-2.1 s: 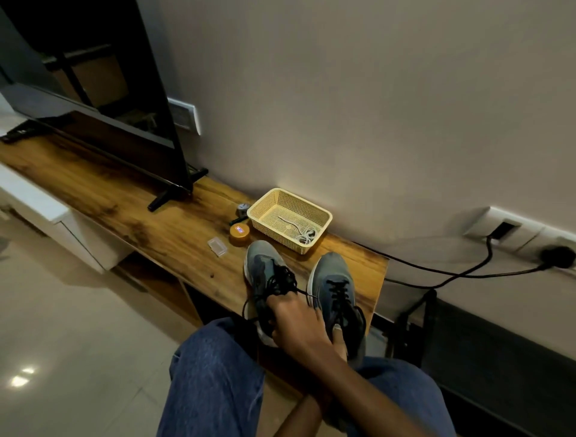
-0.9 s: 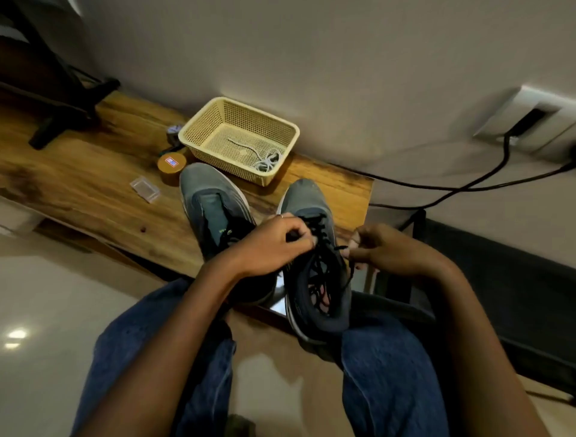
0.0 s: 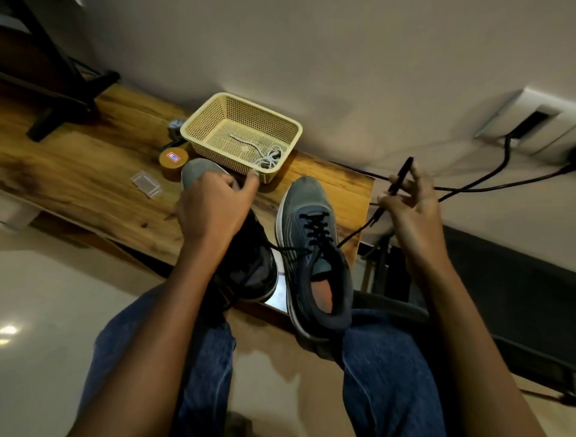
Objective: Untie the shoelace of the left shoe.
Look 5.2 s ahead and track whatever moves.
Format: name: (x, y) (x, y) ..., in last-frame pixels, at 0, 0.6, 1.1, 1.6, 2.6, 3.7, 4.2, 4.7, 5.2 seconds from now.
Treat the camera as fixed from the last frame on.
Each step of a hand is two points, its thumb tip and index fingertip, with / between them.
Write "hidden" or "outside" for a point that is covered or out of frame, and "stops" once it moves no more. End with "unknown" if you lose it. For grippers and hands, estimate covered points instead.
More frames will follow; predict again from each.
grey sneaker with black laces: (314, 261) (316, 261) (319, 259) (320, 259) (320, 254) (320, 252) stops
black shoelace: (319, 238) (322, 241) (332, 245) (331, 243) (336, 233) (338, 233) (338, 228) (343, 237) (339, 233)
left hand: (252, 167)/(234, 203) (334, 242)/(330, 232) (334, 244)/(330, 236) (338, 247)/(336, 232) (334, 219)/(331, 218) (340, 238)/(339, 219) (332, 217)/(332, 202) (327, 247)/(337, 233) (341, 243)/(339, 223)
right hand: (383, 193)/(411, 158) (327, 249)/(340, 238) (338, 250)/(345, 247) (345, 248)/(349, 248) (346, 242)/(354, 245) (345, 238)/(353, 242) (349, 236)/(355, 241) stops

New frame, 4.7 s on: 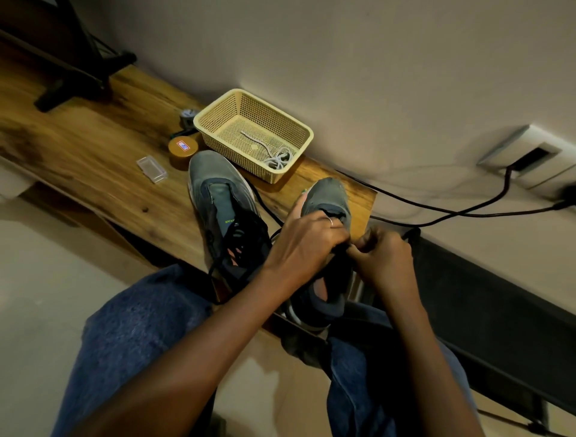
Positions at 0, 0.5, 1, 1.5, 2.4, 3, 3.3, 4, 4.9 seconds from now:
black shoelace: (342, 245) (339, 241) (340, 233) (339, 236) (342, 232) (341, 231) (342, 239) (341, 229) (337, 229)
left hand: (328, 252)/(340, 240) (342, 250)/(343, 231) (338, 219)/(338, 212) (338, 242)/(338, 228) (342, 222)/(335, 218) (342, 222)/(333, 217) (348, 232)/(339, 220) (337, 216)/(331, 215) (318, 213)/(311, 195)
right hand: (350, 246)/(358, 250) (352, 246)/(359, 251) (349, 245)/(356, 249) (346, 246)/(354, 250) (350, 245)/(357, 250) (349, 245)/(356, 248) (347, 245)/(357, 249) (348, 243)/(355, 248) (344, 243)/(351, 234)

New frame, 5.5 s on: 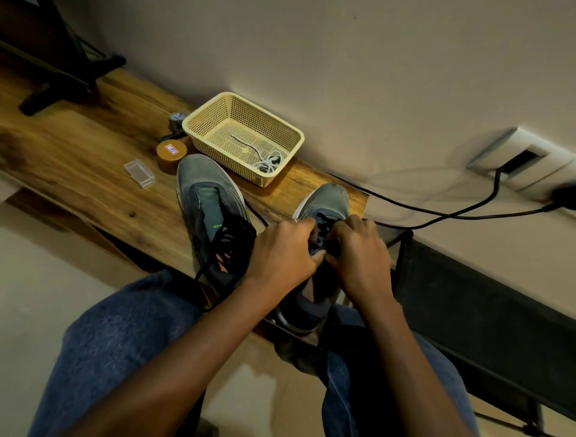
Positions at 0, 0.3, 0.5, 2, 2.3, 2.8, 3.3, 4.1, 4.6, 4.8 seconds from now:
left hand: (330, 244)/(315, 230) (327, 248)/(315, 230) (324, 244)/(316, 233) (316, 241)/(312, 233) stops
right hand: (327, 251)/(333, 238) (329, 253)/(332, 245) (329, 254)/(332, 251) (338, 233)/(342, 229) (334, 235)/(333, 232) (332, 237)/(335, 232) (322, 242)/(327, 241) (323, 242)/(328, 242) (325, 239)/(329, 240) (347, 226)/(352, 228)

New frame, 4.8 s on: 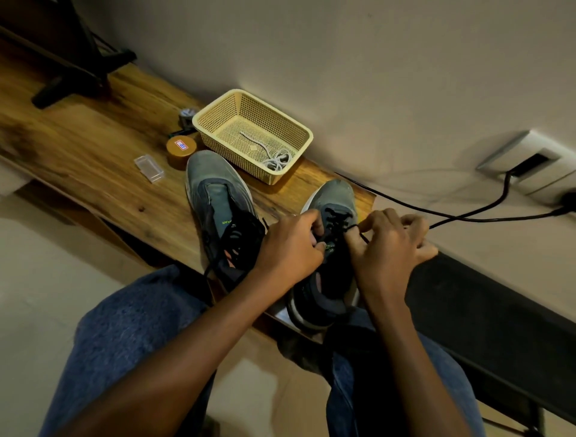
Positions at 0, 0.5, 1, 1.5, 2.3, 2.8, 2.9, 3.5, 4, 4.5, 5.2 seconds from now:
black shoelace: (337, 228) (338, 228) (338, 227) (338, 228) (340, 224) (352, 238) (344, 232) (348, 236) (345, 235) stops
left hand: (326, 240)/(321, 232) (328, 242)/(322, 233) (329, 241)/(323, 232) (327, 241)/(321, 233) (325, 239)/(322, 228) (339, 235)/(341, 218) (341, 230)/(342, 216) (345, 230)/(342, 216) (342, 211)/(335, 220) (348, 211)/(340, 223) (335, 217)/(332, 186)
right hand: (356, 225)/(361, 227) (360, 227)/(362, 225) (355, 228)/(361, 228) (364, 230)/(368, 225) (374, 220)/(377, 222) (379, 226)/(378, 218) (347, 234)/(350, 233) (354, 240)/(355, 236) (353, 242)/(354, 240) stops

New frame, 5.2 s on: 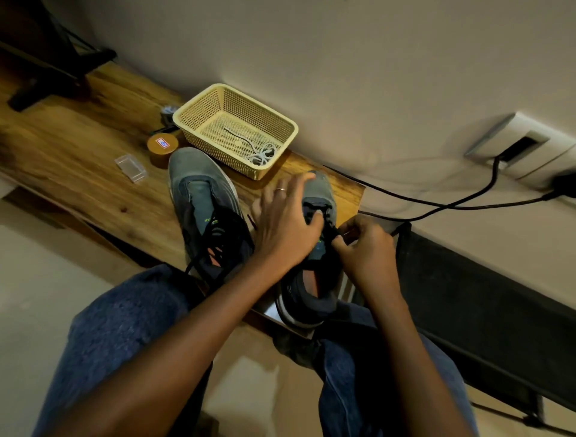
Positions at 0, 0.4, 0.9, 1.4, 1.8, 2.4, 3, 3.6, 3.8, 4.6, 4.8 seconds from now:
left hand: (319, 210)/(315, 178) (325, 221)/(321, 216) (333, 230)/(332, 214) (339, 222)/(330, 215) (330, 223)/(328, 214) (334, 229)/(329, 214) (334, 225)/(330, 223) (338, 222)/(333, 221) (333, 225)/(333, 214) (320, 203)/(313, 209) (334, 225)/(318, 223)

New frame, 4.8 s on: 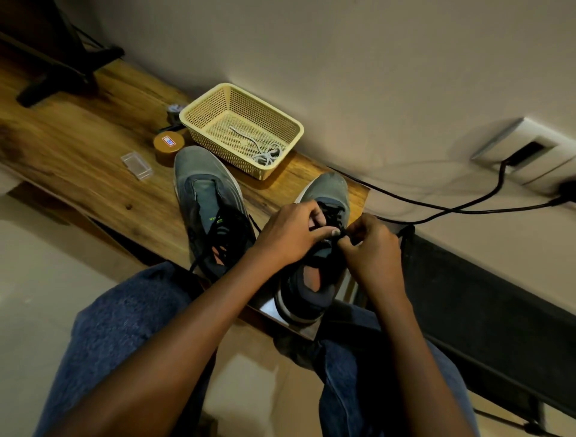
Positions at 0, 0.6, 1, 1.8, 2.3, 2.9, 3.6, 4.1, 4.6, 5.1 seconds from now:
left hand: (338, 226)/(323, 224) (317, 209)/(313, 183) (328, 230)/(312, 215) (324, 224)/(318, 218) (323, 223)/(316, 220) stops
right hand: (344, 233)/(349, 232) (336, 231)/(341, 212) (325, 232)/(328, 219) (328, 226)/(332, 216) (336, 222)/(339, 207) (343, 217)/(350, 210) (337, 220)/(337, 216) (321, 227)/(328, 218) (319, 230)/(314, 215) (354, 218)/(351, 212)

